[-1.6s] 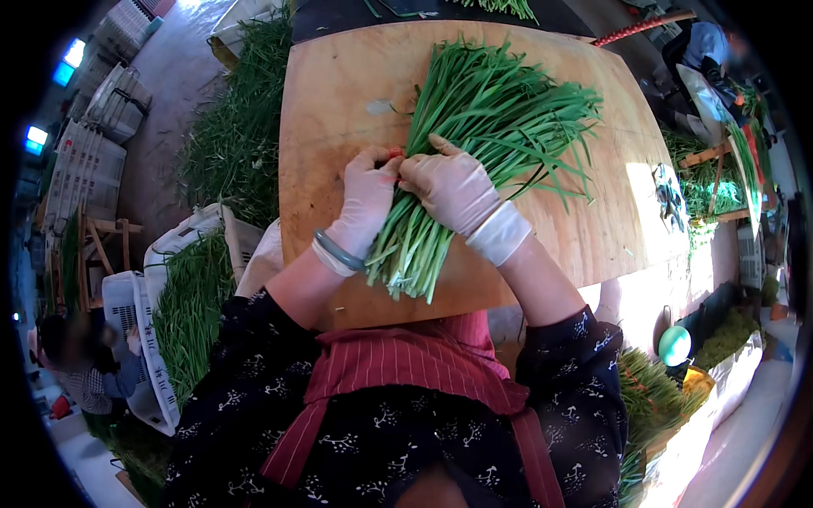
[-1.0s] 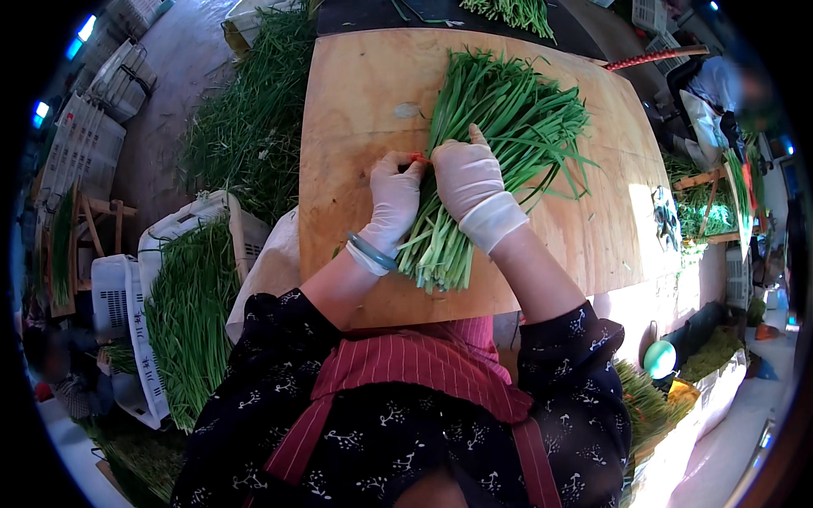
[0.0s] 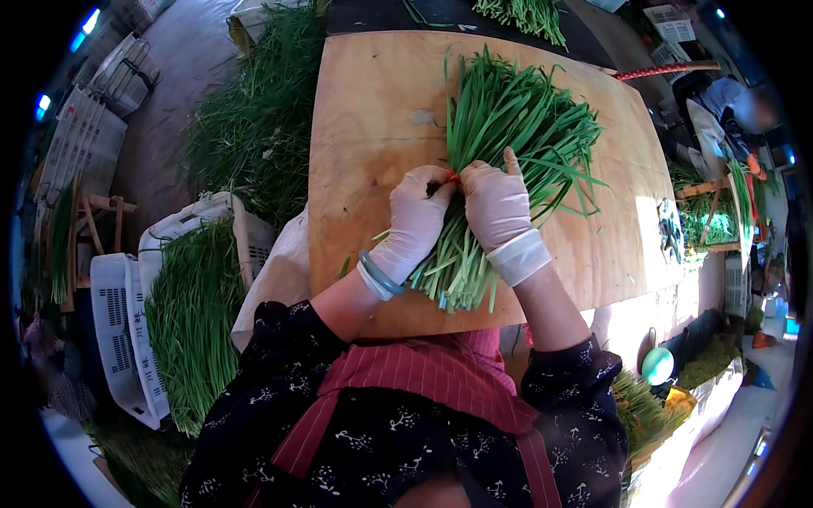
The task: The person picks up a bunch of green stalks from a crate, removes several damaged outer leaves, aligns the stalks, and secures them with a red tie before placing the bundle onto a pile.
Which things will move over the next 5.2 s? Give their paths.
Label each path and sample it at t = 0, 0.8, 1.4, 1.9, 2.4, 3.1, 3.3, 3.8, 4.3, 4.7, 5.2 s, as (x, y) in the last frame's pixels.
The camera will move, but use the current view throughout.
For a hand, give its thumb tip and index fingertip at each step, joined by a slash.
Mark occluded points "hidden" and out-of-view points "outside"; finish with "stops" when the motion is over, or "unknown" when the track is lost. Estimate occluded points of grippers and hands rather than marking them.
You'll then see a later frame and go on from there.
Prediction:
bunch of green stalks: (498, 165) (493, 159) (525, 180) (529, 189) (393, 185) (389, 173) (389, 173) (386, 168) (403, 181) (405, 176) (401, 183)
red tie: (452, 177) (471, 186) (497, 205) (519, 221) (474, 192) (470, 190) (476, 187) (469, 187) (464, 192) stops
left hand: (448, 185)/(443, 175) (457, 182)/(454, 178) (532, 244)/(528, 234) (524, 245)/(522, 208) (498, 259)/(499, 255) (477, 193)/(466, 150) (476, 186)/(463, 152) (465, 189)/(469, 141) (275, 114)/(271, 92) (462, 212)/(466, 157) (459, 179)/(454, 166)
right hand: (474, 184)/(467, 186) (474, 200)/(484, 176) (531, 235)/(528, 235) (552, 227)/(547, 229) (472, 187)/(476, 184) (482, 154)/(481, 155) (492, 150)/(492, 154) (482, 160)/(484, 163) (466, 167)/(471, 172) (456, 159)/(464, 160) (478, 157)/(476, 160)

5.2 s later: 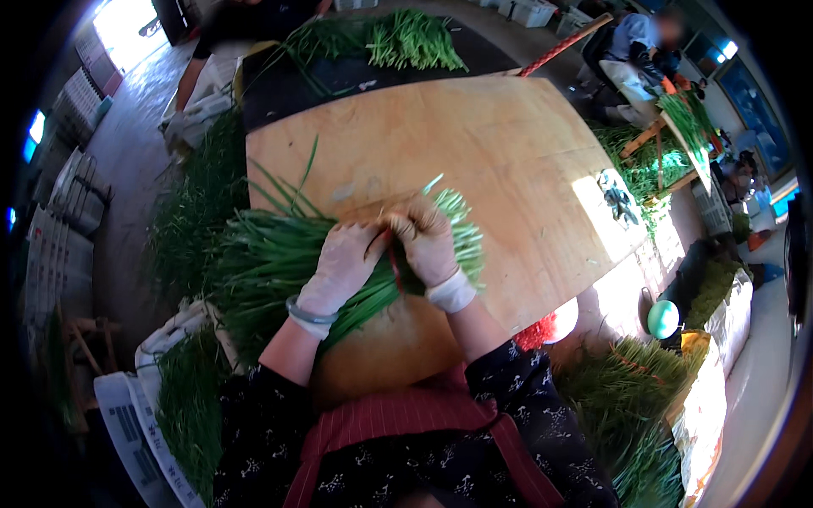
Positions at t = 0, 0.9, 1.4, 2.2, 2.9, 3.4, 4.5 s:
bunch of green stalks: (333, 264) (324, 272) (331, 259) (315, 280) (293, 271) (315, 265) (335, 64)
red tie: (391, 251) (399, 260) (399, 260) (415, 258) (399, 246) (415, 228) (358, 283)
left hand: (383, 241)/(377, 230) (400, 279)/(379, 208) (393, 275)/(370, 199) (407, 290)/(384, 225) (405, 268)/(365, 197) (400, 258)/(412, 254) (323, 270)/(222, 104)
right hand: (387, 219)/(387, 222) (411, 213)/(419, 182) (435, 219)/(442, 211) (404, 228)/(403, 197) (385, 186)/(384, 164) (349, 201)/(366, 192) (433, 174)/(409, 126)

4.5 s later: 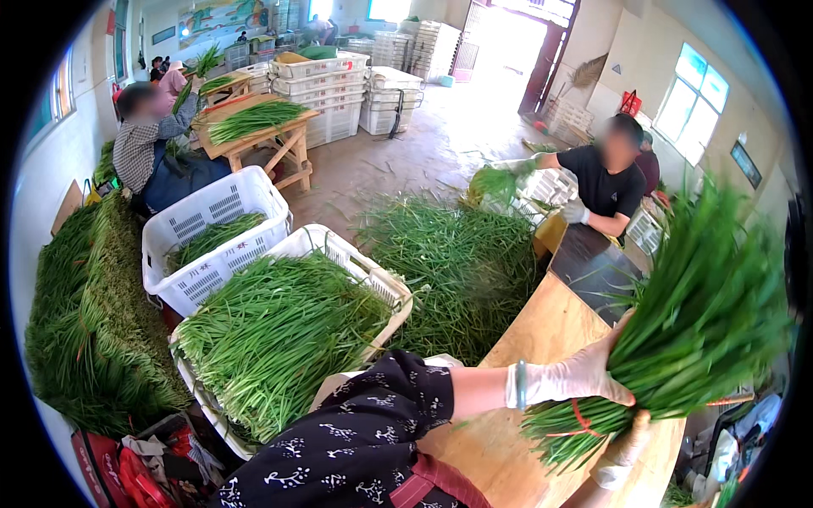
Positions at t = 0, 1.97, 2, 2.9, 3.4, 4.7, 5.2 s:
bunch of green stalks: (667, 343) (511, 369) (512, 367) (524, 366) (535, 374) (524, 368) (523, 374)
red tie: (582, 423) (553, 422) (555, 421) (555, 401) (562, 398) (547, 408) (545, 420)
left hand: (633, 408)/(637, 305) (535, 425)/(579, 389) (538, 422)/(582, 385) (545, 403)/(574, 366) (482, 361)/(539, 339) (543, 409)/(588, 372) (545, 404)/(580, 373)
right hand: (645, 414)/(644, 387) (555, 442)/(589, 392) (560, 441)/(592, 390) (601, 423)/(614, 413) (430, 440)/(428, 418) (533, 423)/(537, 415) (559, 420)/(549, 418)

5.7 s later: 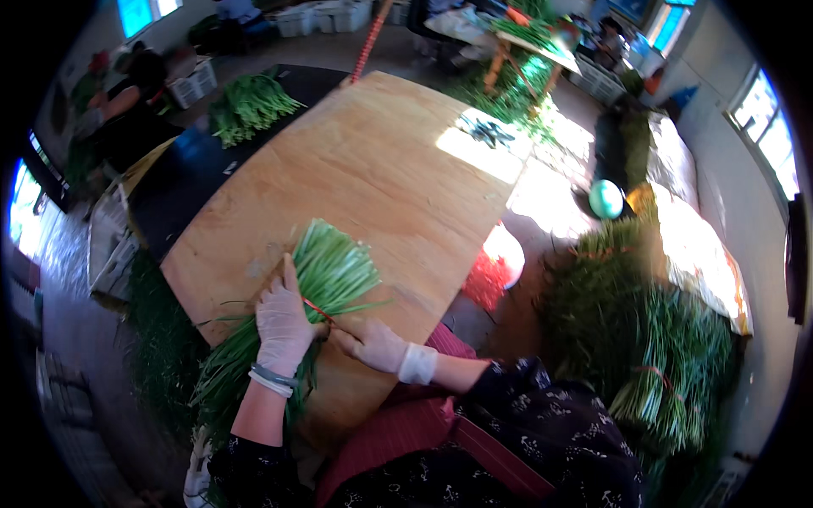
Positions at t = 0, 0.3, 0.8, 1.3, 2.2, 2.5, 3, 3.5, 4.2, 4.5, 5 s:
bunch of green stalks: (286, 324) (303, 325) (312, 337) (726, 395) (684, 480) (694, 469) (694, 469) (694, 469) (694, 469) hidden hidden
red tie: (318, 311) (314, 305) (335, 311) hidden hidden hidden hidden hidden hidden hidden hidden
red tie: hidden hidden hidden hidden hidden hidden hidden hidden (518, 287) (523, 208) (389, 232)
left hand: (322, 324)/(282, 255) (308, 315)/(286, 258) (314, 312)/(311, 289) (453, 314)/(447, 243) (261, 316)/(252, 277) (247, 358)/(236, 326) (215, 385)/(206, 377) (214, 361)/(210, 356) (215, 392)/(210, 383) (214, 428)/(206, 418) (237, 495)/(228, 490)
right hand: (336, 335)/(331, 331) (323, 333)/(320, 322) (326, 318)/(332, 298) (757, 368)/(754, 333) (685, 455)/(680, 461) (714, 318)/(716, 320) (503, 307)/(505, 310) (482, 320)/(484, 321) (531, 302)/(523, 302) (527, 213)/(523, 203) (392, 287)/(382, 298)

